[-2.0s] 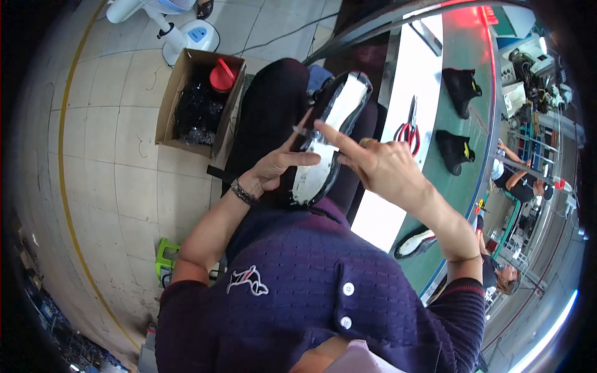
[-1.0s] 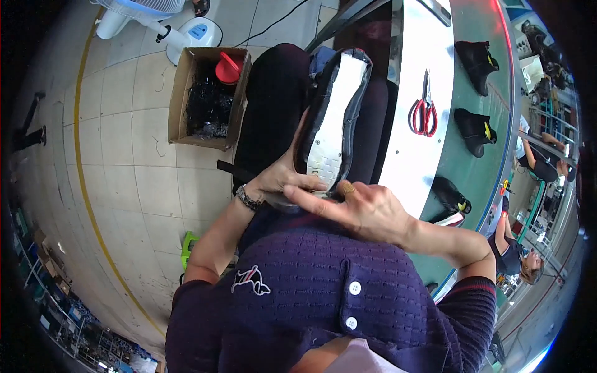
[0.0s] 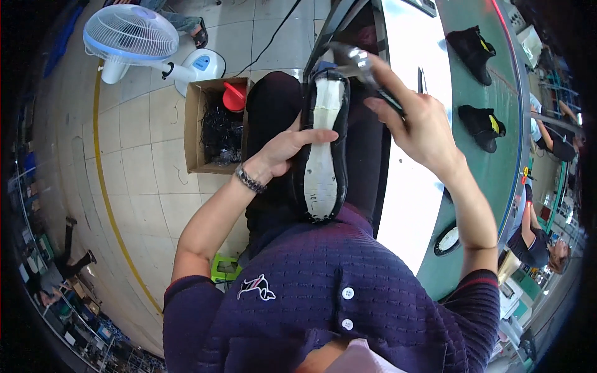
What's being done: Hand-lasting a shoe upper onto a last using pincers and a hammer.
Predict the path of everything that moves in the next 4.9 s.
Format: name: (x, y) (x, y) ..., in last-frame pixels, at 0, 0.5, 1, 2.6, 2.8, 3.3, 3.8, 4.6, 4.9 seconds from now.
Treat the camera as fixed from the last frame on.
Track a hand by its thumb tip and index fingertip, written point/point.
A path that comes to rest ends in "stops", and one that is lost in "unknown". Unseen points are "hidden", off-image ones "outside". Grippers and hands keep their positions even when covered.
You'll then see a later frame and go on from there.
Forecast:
black leather boot on a last: (324, 145) (338, 173) (346, 187) (339, 156) (354, 135) (384, 155) (360, 141) (487, 180) (481, 185)
green-handled lasting pincers: (366, 73) (376, 188) (386, 198) (392, 196) (401, 190) (452, 208) stops
left hand: (331, 135)/(329, 118) (316, 195)/(329, 118) (358, 187)/(355, 152) (321, 129)/(333, 120) (338, 110)/(352, 126) (347, 111)/(378, 123) (338, 105)/(366, 117) (388, 103)/(396, 114) (386, 104)/(392, 114)
right hand: (376, 101)/(369, 60) (364, 200)/(359, 186) (384, 182)/(372, 201) (379, 202)/(381, 198) (397, 201)/(403, 186) (407, 146)/(414, 123) (407, 165)/(400, 136) (478, 184)/(472, 184) (460, 177)/(469, 187)

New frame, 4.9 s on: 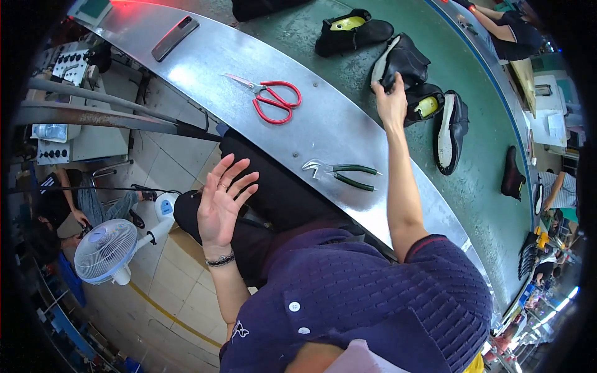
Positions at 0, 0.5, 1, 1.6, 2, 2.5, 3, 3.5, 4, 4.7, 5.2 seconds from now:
black leather boot on a last: (401, 63) (416, 86) stops
black leather boot on a last: (423, 103) (413, 106) (321, 205) (253, 207) (214, 238) (231, 224) (227, 228) (221, 230) (228, 226) stops
green-handled lasting pincers: (332, 171) (332, 171) (332, 171) (332, 171) (343, 169) (280, 184) (195, 202) (204, 200) (196, 199) (171, 207) (191, 190)
left hand: (204, 175)/(231, 156) (222, 180)/(245, 162) (303, 250)/(283, 165) (277, 256)/(230, 205) (213, 260)/(216, 246) (208, 221)/(223, 207) (193, 202)/(180, 187) (187, 204)/(180, 191) (185, 196)/(185, 185) (186, 197)/(180, 184) (186, 203)/(181, 186)
right hand: (376, 83)/(398, 76) (419, 106)/(423, 109) (330, 135)/(358, 153) (251, 174)/(244, 166) (350, 181)/(346, 157) (290, 196)/(281, 170) (213, 205)/(209, 177) (225, 213)/(209, 183) (234, 200)/(201, 179) (211, 199)/(173, 181) (235, 189)/(195, 169)

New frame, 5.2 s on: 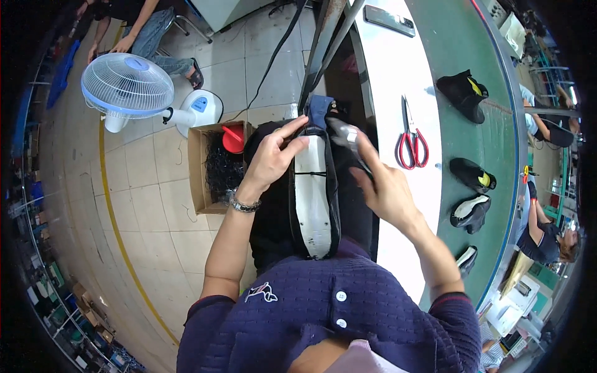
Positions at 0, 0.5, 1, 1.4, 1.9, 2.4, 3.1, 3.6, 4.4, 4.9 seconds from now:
black leather boot on a last: (314, 193) (309, 194) (314, 195) (317, 194) (320, 197) (321, 201) (362, 175) (365, 119) (369, 150) (367, 146)
green-handled lasting pincers: (353, 146) (395, 210) (395, 210) (395, 210) (395, 210) (395, 210) (402, 206) (422, 195) (409, 169) (414, 157)
red-handled scissors: (410, 135) (410, 135) (396, 191) (334, 245) (389, 224) (416, 170) (416, 181) stops
thin black band: (312, 173) (312, 173) (312, 173) (312, 173) (320, 174) (220, 172) hidden hidden hidden hidden
left hand: (307, 139)/(307, 120) (289, 136)/(288, 122) (305, 193)/(290, 188) (297, 195)/(292, 197) (320, 176)/(318, 164) (222, 177)/(217, 173) (362, 179)/(368, 148) (360, 92)/(343, 93) (362, 171)/(371, 128) (362, 167)/(371, 134)
right hand: (359, 174)/(357, 132) (404, 191)/(414, 176) (397, 210)/(387, 194) (349, 242)/(339, 252) (387, 218)/(390, 220) (412, 172)/(423, 163) (388, 213)/(403, 196) (400, 201)/(401, 182) (387, 180)/(396, 148) (409, 178)/(400, 141)

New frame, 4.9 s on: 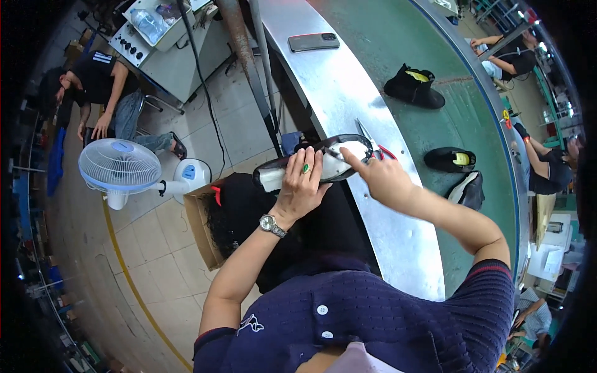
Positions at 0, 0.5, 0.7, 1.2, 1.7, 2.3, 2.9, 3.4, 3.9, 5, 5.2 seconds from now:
black leather boot on a last: (315, 163) (309, 159) (306, 159) (303, 159) (302, 156) (298, 157) (291, 156) (292, 154) (285, 204) (282, 214) (280, 216)
green-handled lasting pincers: (345, 155) (339, 121) (322, 135) (287, 154) (263, 165) (246, 175) (231, 181) (235, 185) (262, 214) (193, 254) (167, 257)
left hand: (325, 184)/(319, 151) (326, 176)/(316, 146) (326, 174)/(315, 144) (328, 170)/(315, 141) (328, 166)/(313, 142) (306, 169)/(297, 144) (287, 179)/(274, 149) (292, 182)/(274, 155) (298, 219)/(247, 181) (274, 206)/(284, 189) (276, 205)/(279, 184)
right hand: (369, 176)/(346, 147) (350, 147)/(350, 114) (351, 147)/(351, 116) (345, 152)/(335, 121) (339, 157)/(330, 122) (331, 162)/(313, 127) (311, 163)/(295, 128) (302, 170)/(292, 135) (344, 177)/(336, 152) (318, 242)/(287, 218) (322, 231)/(289, 205)

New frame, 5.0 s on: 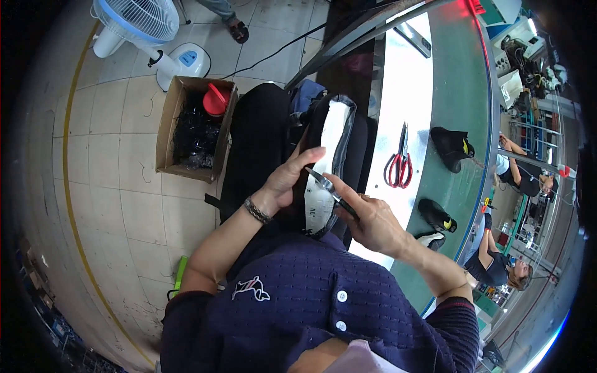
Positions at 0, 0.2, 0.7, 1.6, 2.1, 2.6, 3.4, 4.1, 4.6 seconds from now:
black leather boot on a last: (325, 166) (324, 167) (316, 170) (318, 168) (316, 170) (319, 167) (322, 170) (331, 194) (339, 191)
green-handled lasting pincers: (331, 191) (348, 182) (339, 125) (326, 152) (306, 181) (303, 200) (398, 125) (354, 224) (363, 215)
left hand: (318, 152)/(322, 138) (324, 153)/(321, 131) (323, 154)/(322, 129) (303, 168)/(307, 145) (305, 193)/(303, 153) (310, 210)/(293, 151) (328, 172)/(321, 139) (345, 176)/(333, 157) (353, 169)/(339, 164)
right hand: (343, 213)/(331, 173) (361, 207)/(344, 163) (350, 149)/(331, 111) (341, 171)/(327, 132) (336, 196)/(314, 161) (329, 206)/(303, 179) (384, 146)/(383, 114) (342, 223)/(331, 225) (354, 213)/(358, 218)

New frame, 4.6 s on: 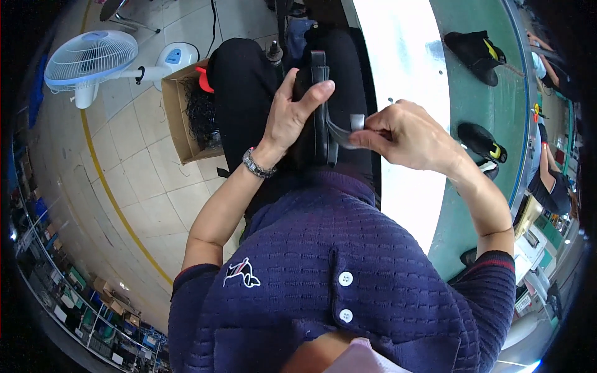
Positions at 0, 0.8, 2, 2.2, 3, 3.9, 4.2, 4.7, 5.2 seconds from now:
black leather boot on a last: (317, 117) (312, 119) (332, 83) (411, 89) (489, 116) stops
black leather boot on a last: (481, 142) (481, 142) (481, 142) (481, 142) (479, 143) (408, 129) (338, 110) (258, 91) (282, 95)
green-handled lasting pincers: (353, 138) (350, 146) (410, 127) stops
left hand: (331, 84)/(321, 86) (323, 89)/(315, 90) (330, 12)/(384, 39) (334, 26)/(368, 43) (306, 59)/(327, 66) (363, 179)/(404, 90) (325, 162)/(323, 78) (259, 149)/(254, 115) (285, 72)/(291, 77)
right hand: (353, 138)/(368, 144) (345, 141)/(356, 161) (372, 172)/(377, 105) (412, 157)/(430, 115) (480, 131)/(489, 137) (483, 88)/(482, 114) (364, 50)/(385, 75) (399, 119)/(416, 101) (416, 123)/(406, 113)

